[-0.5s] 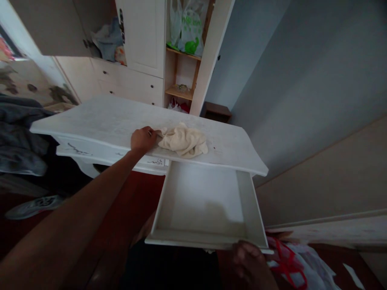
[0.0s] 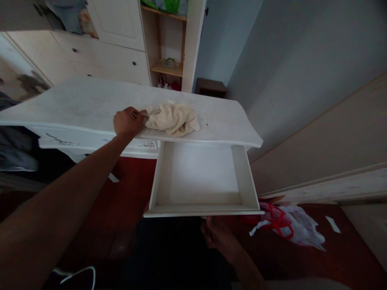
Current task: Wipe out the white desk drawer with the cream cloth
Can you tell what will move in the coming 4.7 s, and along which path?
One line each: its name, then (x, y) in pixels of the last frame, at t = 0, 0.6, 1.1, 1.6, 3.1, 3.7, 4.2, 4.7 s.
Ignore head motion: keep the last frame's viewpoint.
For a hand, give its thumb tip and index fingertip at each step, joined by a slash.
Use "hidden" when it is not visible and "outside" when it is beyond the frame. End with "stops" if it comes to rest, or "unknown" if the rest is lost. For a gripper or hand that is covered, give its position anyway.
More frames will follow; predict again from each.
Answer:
white desk drawer: (203, 179) (204, 178) (203, 179) (205, 179) (200, 151) (200, 148) stops
right hand: (207, 217)/(202, 223) (214, 217)/(206, 222) (210, 216)/(200, 218) (212, 211)/(203, 218) (203, 144)/(199, 151) (237, 112)/(236, 123) (236, 118)/(233, 127) (236, 119)/(234, 127)

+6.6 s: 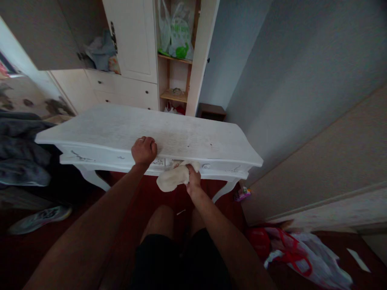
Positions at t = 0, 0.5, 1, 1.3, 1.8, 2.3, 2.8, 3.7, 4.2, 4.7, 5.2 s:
cream cloth: (176, 176) (188, 175) (201, 174) (187, 172) (177, 176) (211, 179) (235, 177) (234, 142) (213, 143) (218, 142) (218, 142)

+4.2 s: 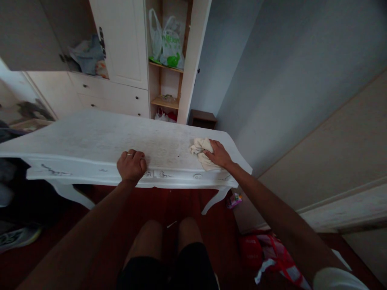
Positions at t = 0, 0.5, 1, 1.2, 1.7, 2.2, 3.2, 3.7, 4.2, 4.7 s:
white desk drawer: (197, 176) (197, 176) (197, 176) (197, 176) (197, 176) (198, 179) (199, 199) (200, 212) (204, 213) (204, 213)
left hand: (142, 158)/(143, 159) (140, 158)/(142, 158) (144, 151)/(144, 150) (164, 169)/(165, 170) (193, 174)/(200, 180) (198, 177)/(203, 181) unknown
right hand: (203, 151)/(207, 141) (236, 147)/(237, 153) (238, 151)/(242, 150) (236, 151)/(239, 152) (236, 151)/(238, 153) (235, 152)/(237, 153) stops

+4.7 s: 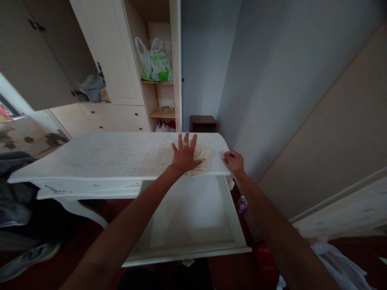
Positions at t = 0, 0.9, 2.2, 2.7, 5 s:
cream cloth: (197, 160) (178, 194) (171, 185) (179, 186) (165, 225)
left hand: (201, 162)/(194, 136) (169, 201)/(175, 186) (167, 188)/(167, 183) (184, 187)/(182, 179) (154, 230)/(167, 228)

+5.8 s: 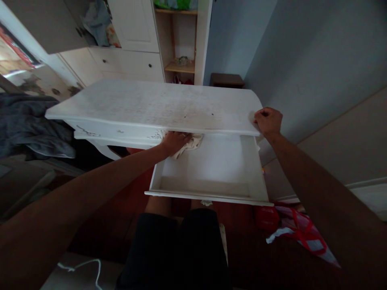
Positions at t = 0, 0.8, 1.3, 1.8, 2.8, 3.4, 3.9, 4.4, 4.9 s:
cream cloth: (186, 143) (184, 145) (176, 151) (179, 168) (218, 156) (242, 149) (251, 172) (236, 159) (245, 186)
left hand: (183, 142)/(191, 139) (184, 147)/(185, 149) (179, 153)/(179, 145) (175, 178)/(180, 172) unknown

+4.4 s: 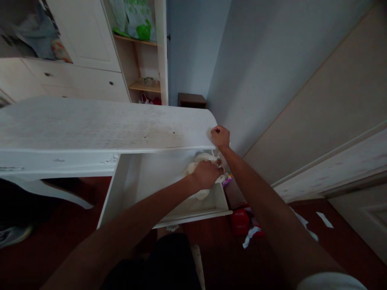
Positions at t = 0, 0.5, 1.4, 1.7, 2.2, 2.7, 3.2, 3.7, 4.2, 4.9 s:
cream cloth: (202, 172) (211, 199) (134, 206) (138, 182) (142, 173) (144, 108) (175, 128) (171, 128) stops
left hand: (213, 178)/(222, 174) (209, 212)/(220, 213) (111, 219)/(132, 216) (119, 180)/(137, 178) (128, 172)/(139, 159) (117, 89)/(120, 79) (174, 120)/(169, 101) (160, 125)/(157, 114) (90, 127)/(93, 127) (99, 128)/(84, 111)
right hand: (213, 131)/(211, 133) (214, 130)/(211, 132) (215, 132)/(213, 132) (215, 133)/(213, 133) (214, 133)/(213, 134) (214, 132)/(211, 134) (214, 131)/(212, 133) (214, 131)/(212, 134) (214, 131)/(213, 132) (218, 159)/(220, 156)

